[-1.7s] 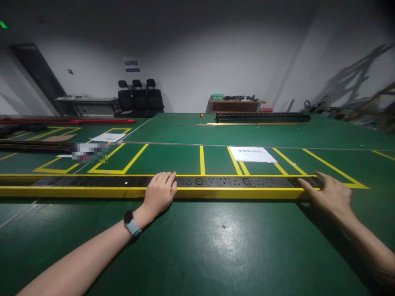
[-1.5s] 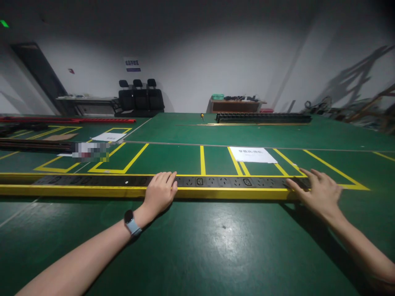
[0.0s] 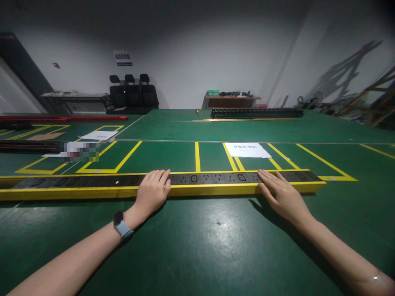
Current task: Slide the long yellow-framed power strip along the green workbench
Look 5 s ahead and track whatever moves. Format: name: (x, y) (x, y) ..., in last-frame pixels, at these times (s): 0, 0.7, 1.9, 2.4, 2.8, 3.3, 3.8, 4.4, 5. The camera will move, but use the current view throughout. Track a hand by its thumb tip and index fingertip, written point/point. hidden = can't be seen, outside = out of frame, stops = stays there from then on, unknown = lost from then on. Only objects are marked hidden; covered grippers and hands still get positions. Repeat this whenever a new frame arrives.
right hand: (260, 187)/(255, 172) (266, 185)/(263, 173) (253, 191)/(250, 174) (245, 194)/(239, 176) (251, 189)/(244, 179) (235, 199)/(229, 179) (242, 193)/(236, 179) (219, 197)/(215, 177) (226, 190)/(223, 178)

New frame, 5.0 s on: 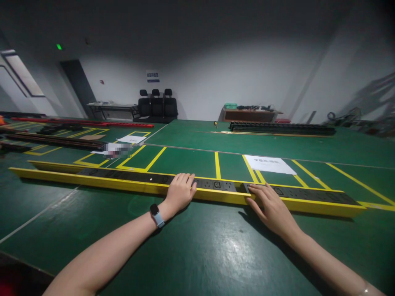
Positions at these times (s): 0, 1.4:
long yellow-framed power strip: (182, 187) (196, 184)
left hand: (196, 184)/(195, 175) (153, 171)/(154, 172)
right hand: (248, 201)/(245, 188) (245, 198)/(244, 180)

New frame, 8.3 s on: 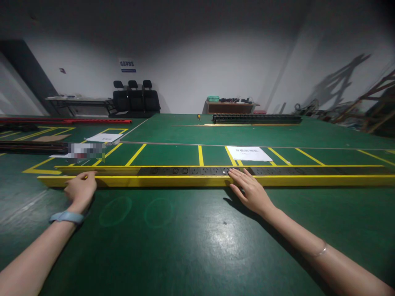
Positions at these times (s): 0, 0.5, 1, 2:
long yellow-framed power strip: (219, 176) (227, 174) (232, 174) (242, 174)
right hand: (232, 186)/(227, 173) (238, 182)/(231, 172) (253, 180)/(244, 173) (240, 182)/(234, 169)

